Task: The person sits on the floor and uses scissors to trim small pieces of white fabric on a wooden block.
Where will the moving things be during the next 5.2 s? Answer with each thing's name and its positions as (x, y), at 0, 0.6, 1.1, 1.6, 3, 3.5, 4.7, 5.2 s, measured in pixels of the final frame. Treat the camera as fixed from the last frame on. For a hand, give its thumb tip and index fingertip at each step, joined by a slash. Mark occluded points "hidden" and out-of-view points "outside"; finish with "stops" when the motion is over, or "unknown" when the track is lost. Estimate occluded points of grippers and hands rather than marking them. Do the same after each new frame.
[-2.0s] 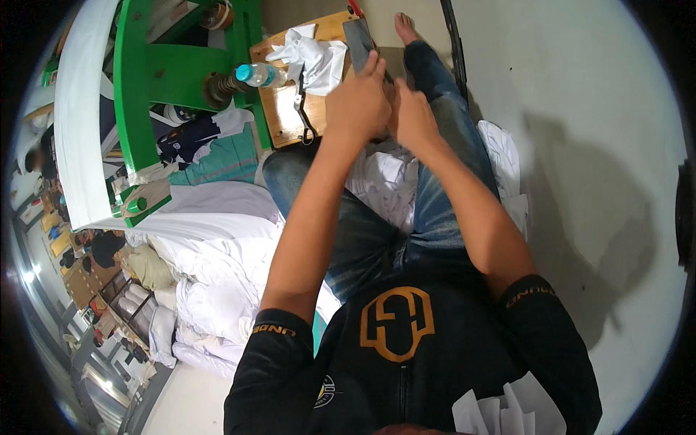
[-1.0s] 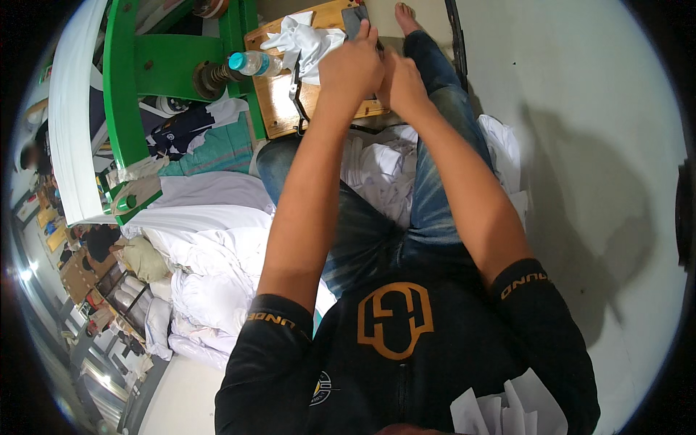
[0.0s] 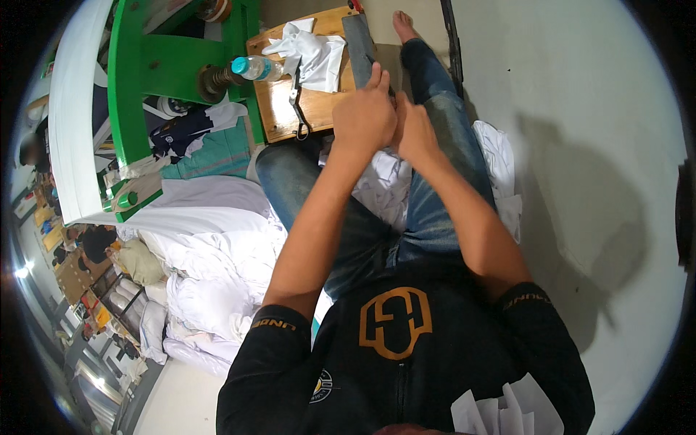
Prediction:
scissor half with large black loop handle: (389, 90) (391, 64) (510, 202) (515, 288) (440, 212) (398, 198) (384, 217) (397, 220)
left hand: (388, 97)/(381, 71) (366, 77)/(342, 29) (100, 182)/(87, 178) (104, 168)/(101, 149) (177, 162)/(178, 160) (295, 196)/(281, 200) (316, 187)/(270, 180) (316, 188)/(269, 179)
right hand: (382, 119)/(393, 101) (392, 73)/(390, 82) (519, 223)/(496, 274) (521, 307)/(491, 332) (449, 205)/(441, 247) (416, 196)/(417, 239) (403, 214)/(397, 258) (414, 208)/(407, 250)

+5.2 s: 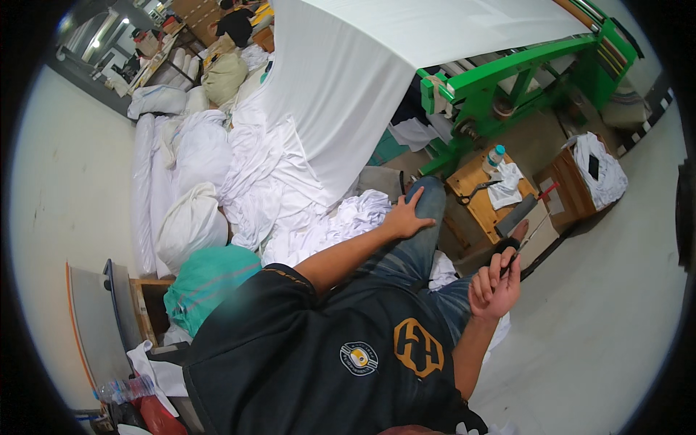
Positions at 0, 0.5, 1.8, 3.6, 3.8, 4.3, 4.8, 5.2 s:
scissor half with large black loop handle: (517, 251) (540, 268) (544, 290) hidden (546, 280) (512, 249) (508, 234) (511, 231)
left hand: (434, 223)/(420, 188) (430, 222)/(419, 185) (427, 221)/(418, 184) (429, 222)/(421, 187) (428, 220)/(418, 184) (428, 221)/(420, 184) (479, 235)/(495, 223) (502, 231)/(518, 225)
right hand: (521, 256)/(507, 265) (533, 280)/(515, 297) (539, 306)/(512, 333) unknown

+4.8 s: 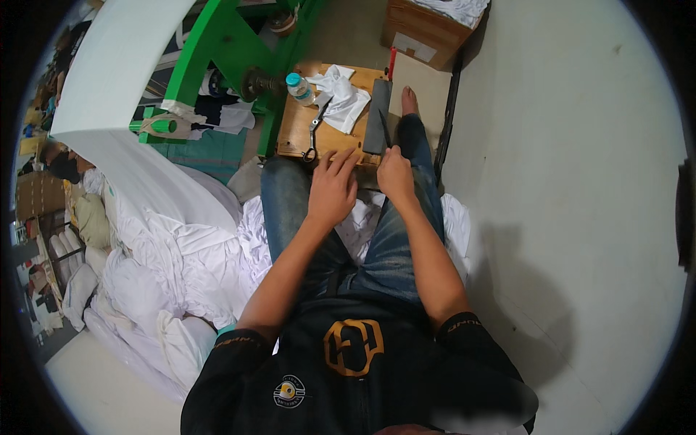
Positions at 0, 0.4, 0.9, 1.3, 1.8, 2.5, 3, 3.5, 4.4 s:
scissor half with large black loop handle: (388, 139) (388, 136) (390, 130) (391, 113) (388, 135) (391, 128) (389, 143) stops
left hand: (353, 179)/(358, 153) (377, 147)/(389, 126) (384, 135)/(389, 114) (385, 115)/(392, 100) (380, 139)/(388, 122) (384, 132)/(389, 116) (384, 148)/(389, 129) (391, 122)/(392, 110) (386, 152)/(389, 133)
right hand: (388, 151)/(390, 156) (388, 147)/(388, 154) (383, 150)/(391, 144) (384, 134)/(392, 124) (375, 157)/(388, 150) (379, 150)/(391, 141) (377, 169)/(390, 157) (386, 137)/(396, 124) (378, 167)/(390, 157)

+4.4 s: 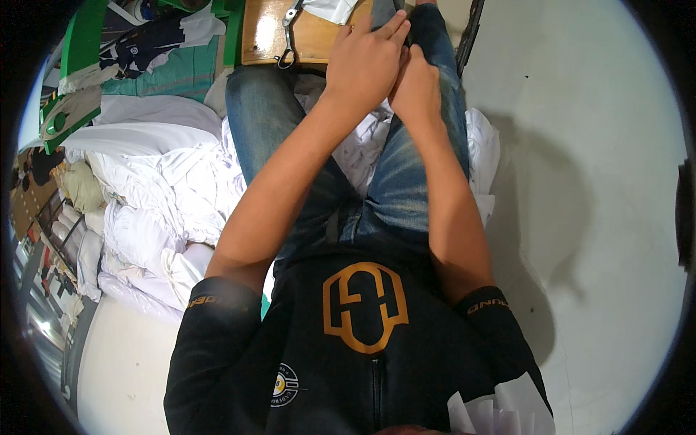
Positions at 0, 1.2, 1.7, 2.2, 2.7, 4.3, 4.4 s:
left hand: (400, 50)/(405, 26) (410, 37)/(406, 21) (405, 3)/outside outside (408, 8)/outside (405, 11)/outside (404, 21)/(403, 2)
right hand: (386, 69)/(404, 56) (393, 67)/(407, 51) (396, 33)/(409, 18) outside (396, 32)/(407, 16) (396, 35)/(409, 29) (393, 46)/(407, 39)

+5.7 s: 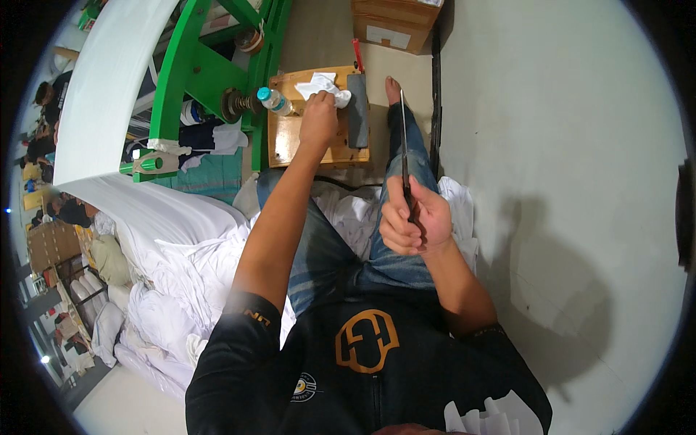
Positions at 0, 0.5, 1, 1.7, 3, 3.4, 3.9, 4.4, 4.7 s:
scissor half with large black loop handle: (406, 169) (407, 185) (355, 266) (331, 274) (339, 305) (334, 306) (328, 311) (320, 310) (303, 301)
small white cloth: (324, 90) (317, 96) (341, 209) (249, 177) (302, 310) (300, 314) (286, 307) (285, 309) (272, 315)
left hand: (331, 107)/(333, 102) (303, 104)/(293, 93) (330, 194)/(317, 182) (217, 166)/(212, 152) (310, 295)/(313, 278) (310, 302)/(310, 285) (309, 300)/(300, 306) (287, 294)/(291, 297) (258, 291)/(281, 291)
right hand: (415, 174)/(410, 212) (417, 190)/(412, 233) (355, 237)/(348, 275) (354, 282)/(361, 325) (359, 315)/(368, 360) (358, 319)/(362, 363) (348, 315)/(356, 357) (338, 317)/(351, 353) (326, 311)/(339, 346)

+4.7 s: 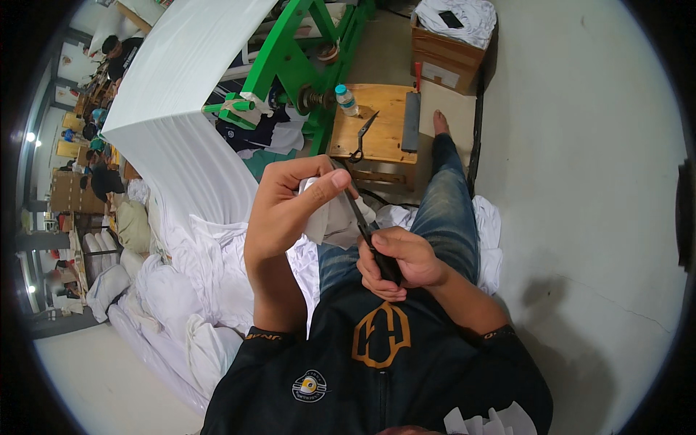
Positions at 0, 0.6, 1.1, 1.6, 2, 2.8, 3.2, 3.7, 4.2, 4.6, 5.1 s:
scissor half with large black loop handle: (360, 217) (399, 171) (410, 178) (401, 141) (383, 128) (357, 164) (342, 179) (338, 180) (335, 179) (307, 185) (265, 185)
scissor half with small black loop handle: (363, 132) (363, 132) (363, 132) (361, 136) (357, 143) (359, 162) (341, 174) (339, 176) (337, 175) (306, 179) (267, 178)
small white cloth: (334, 215) (360, 161) (382, 137) stops
left hand: (342, 168)/(350, 193) (342, 107)/(353, 124) (365, 128)/(362, 124) (362, 152)/(352, 140) (359, 157)/(352, 145) (356, 186)/(356, 168) (345, 184)/(348, 190) (343, 185)/(345, 196) (340, 184)/(344, 198) (301, 186)/(315, 199) (273, 195)/(273, 206)
right hand: (379, 229)/(380, 274) (407, 177)/(395, 205) (411, 179)/(402, 195) (394, 152)/(402, 142) (380, 143)/(388, 131) (375, 180)/(376, 169) (356, 198)/(361, 186) (356, 205)/(359, 190) (352, 205)/(355, 192) (380, 147)/(384, 142) (386, 108)/(388, 103)

